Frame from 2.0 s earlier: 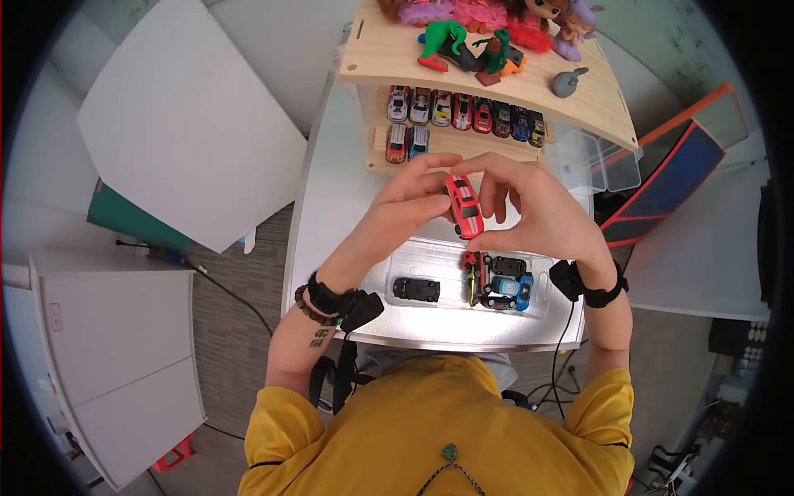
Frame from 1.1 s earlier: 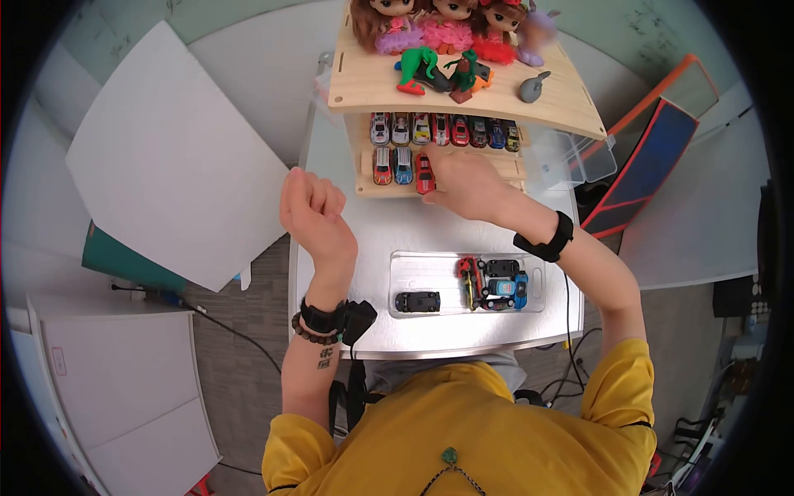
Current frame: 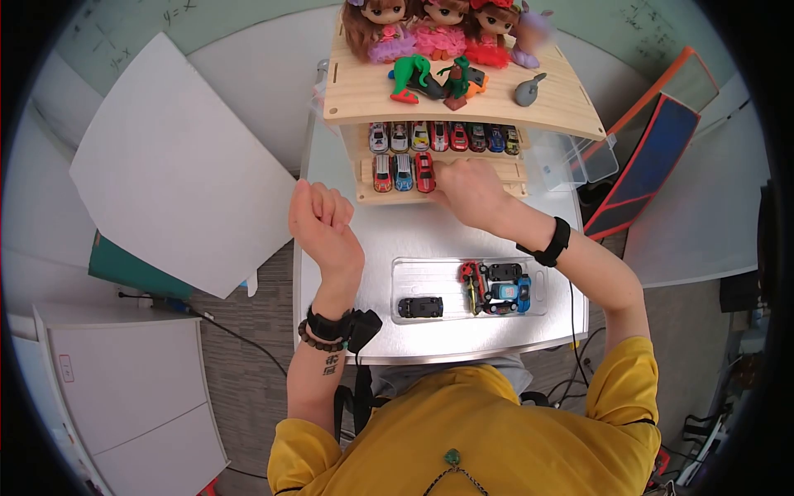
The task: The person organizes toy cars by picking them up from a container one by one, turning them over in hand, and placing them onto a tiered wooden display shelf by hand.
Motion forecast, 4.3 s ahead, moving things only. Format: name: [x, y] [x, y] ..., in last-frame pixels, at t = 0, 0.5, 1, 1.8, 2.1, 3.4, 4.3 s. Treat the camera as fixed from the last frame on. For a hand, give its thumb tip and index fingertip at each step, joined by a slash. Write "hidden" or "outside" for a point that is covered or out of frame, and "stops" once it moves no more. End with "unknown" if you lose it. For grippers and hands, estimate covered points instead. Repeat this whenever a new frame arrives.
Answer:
red toy pickup truck: [479, 284] [479, 284] [479, 284] [479, 284] [481, 285] [508, 271] [495, 283]
gold toy car: [473, 295] [473, 295] [473, 295] [473, 295] [474, 298] [466, 304] [457, 299]
right hand: [435, 197]/[445, 177] [435, 196]/[450, 190] [452, 201]/[464, 192] [512, 303]/[512, 278] [498, 296]/[494, 268] [519, 287]/[518, 245] [504, 316]/[495, 247]

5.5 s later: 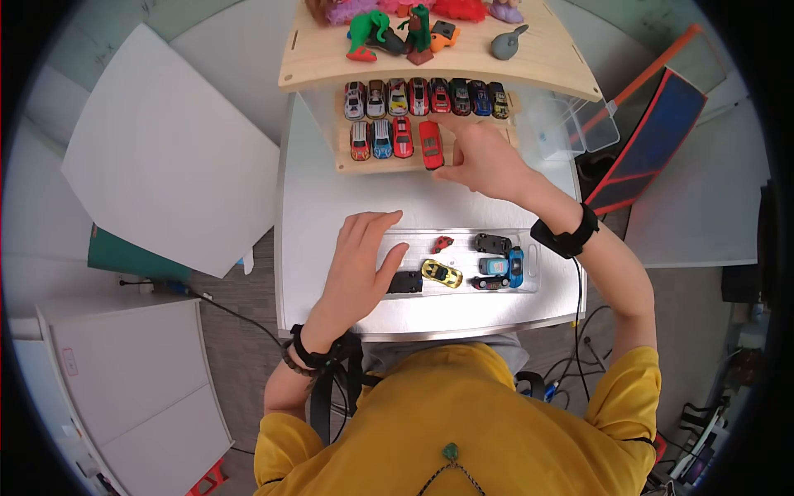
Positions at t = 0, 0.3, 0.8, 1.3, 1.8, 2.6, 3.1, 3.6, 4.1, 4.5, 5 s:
gold toy car: [442, 273] [442, 273] [442, 273] [442, 273] [442, 273] [451, 277] [474, 274] [481, 273] [482, 283] [478, 277] [469, 280]
left hand: [400, 247]/[399, 215] [401, 249]/[401, 220] [402, 248]/[400, 222] [401, 248]/[401, 222] [408, 257]/[416, 245] [435, 280]/[456, 262] [458, 288]/[478, 261] [458, 291]/[475, 259] [461, 291]/[468, 269] [456, 277]/[465, 276] [447, 279]/[457, 276]
right hand: [440, 176]/[433, 119] [439, 178]/[437, 129] [431, 168]/[434, 119] [433, 165]/[439, 119] [500, 232]/[500, 224] [499, 270]/[496, 259] [499, 286]/[497, 268] [504, 296]/[500, 269] [510, 303]/[500, 271] [493, 308]/[471, 249] [479, 313]/[458, 248]

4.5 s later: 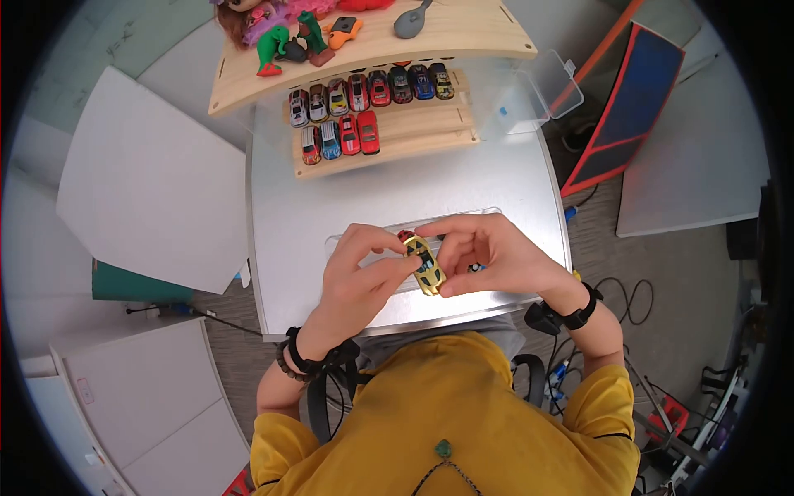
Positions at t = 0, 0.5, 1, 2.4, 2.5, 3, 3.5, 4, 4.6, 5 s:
gold toy car: [424, 264] [418, 268] [438, 200] [388, 129] stops
left hand: [407, 267]/[412, 264] [402, 269]/[407, 265] [408, 264]/[400, 230] unknown
right hand: [445, 295]/[417, 236] [435, 301]/[403, 237] [449, 229]/[442, 182] [395, 150]/[395, 110] [394, 150]/[394, 110] [400, 152]/[394, 110] [480, 216]/[473, 198] [496, 239]/[495, 227] [479, 256]/[471, 237] [485, 242]/[469, 221]

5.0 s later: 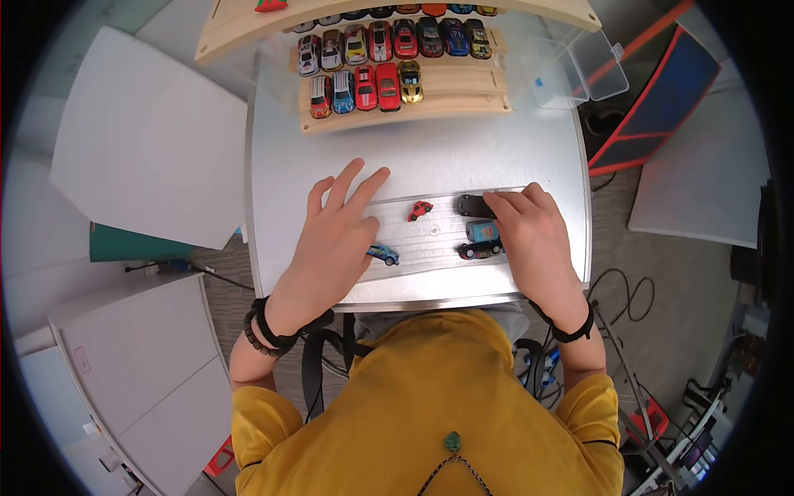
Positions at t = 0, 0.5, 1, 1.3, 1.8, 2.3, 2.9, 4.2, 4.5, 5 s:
green toy car: [476, 206] [473, 205] [469, 205] [467, 205] [466, 210] [460, 211] [452, 232] [447, 214] [447, 219] [440, 230]
blue patterned toy car with black underside: [381, 254] [389, 247] [395, 233] [395, 238] [401, 240] [404, 242] stops
left hand: [365, 254]/[362, 247] [366, 237]/[370, 230] [374, 232]/[379, 223] [381, 244]/[375, 233] [391, 247]/[378, 242] [448, 249]/[445, 210] [446, 248]/[448, 214] [452, 240]/[446, 182] [451, 240]/[445, 182] [450, 239]/[441, 200]
right hand: [512, 225]/[497, 199] [511, 224]/[502, 214] [511, 223]/[504, 220] [508, 222]/[500, 220] [504, 220]/[497, 220] [490, 225]/[497, 221] [475, 251]/[474, 227] [450, 245]/[456, 178] [452, 257]/[450, 184] [449, 262]/[442, 198]

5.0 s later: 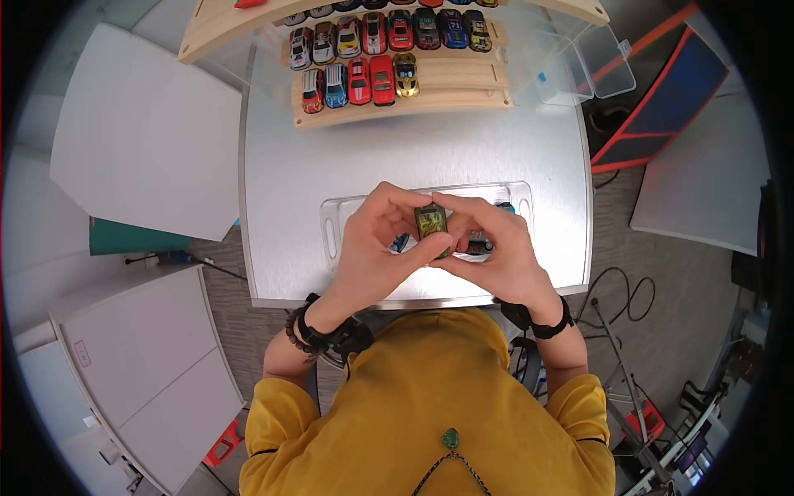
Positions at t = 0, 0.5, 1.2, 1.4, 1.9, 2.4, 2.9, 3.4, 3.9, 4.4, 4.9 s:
green toy car: [433, 228] [437, 229] [440, 224] [440, 224] [440, 223] [472, 142] [440, 83] [431, 77] stops
left hand: [441, 239]/[432, 199] [428, 233]/[437, 195] [431, 238]/[438, 189] [434, 240]/[439, 190] [438, 241]/[437, 187] [406, 211]/[413, 206] [402, 212]/[409, 215] [391, 211]/[403, 222] [393, 212]/[403, 224] [391, 211]/[400, 226] [339, 215]/[352, 229]
right hand: [441, 262]/[434, 196] [441, 264]/[440, 194] [444, 259]/[442, 188] [445, 258]/[440, 184] [444, 258]/[441, 184] [482, 182]/[477, 109] [449, 110]/[446, 61] [442, 102]/[445, 59] [444, 105]/[462, 90] [441, 101]/[461, 91] [505, 171]/[503, 155]

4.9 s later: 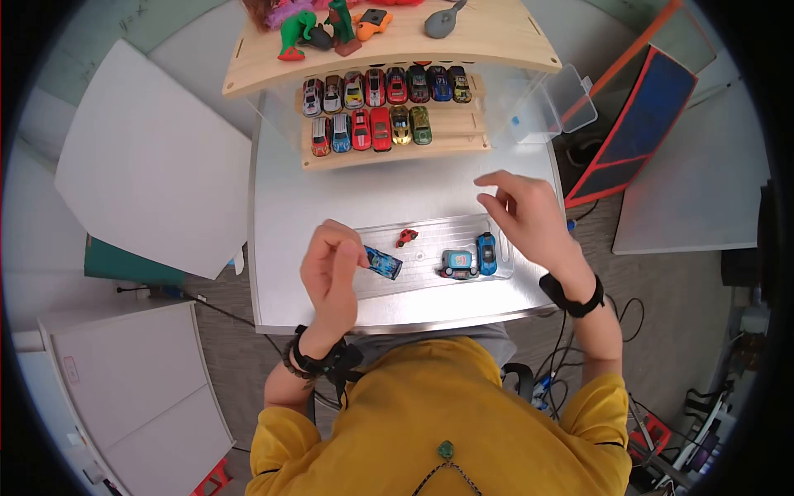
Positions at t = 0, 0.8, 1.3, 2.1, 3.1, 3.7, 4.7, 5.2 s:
bright blue toy sports car: [486, 253] [486, 253] [485, 253] [500, 229] [451, 133] [444, 124] stops
left hand: [351, 238]/[360, 251] [334, 213]/[306, 254] [334, 215]/[306, 256] unknown
right hand: [485, 202]/[482, 189] [493, 233]/[491, 222] [499, 261]/[494, 232] [510, 239]/[518, 219] [452, 154]/[453, 114] [448, 139]/[456, 126] [494, 205]/[495, 199] [481, 273]/[481, 262]

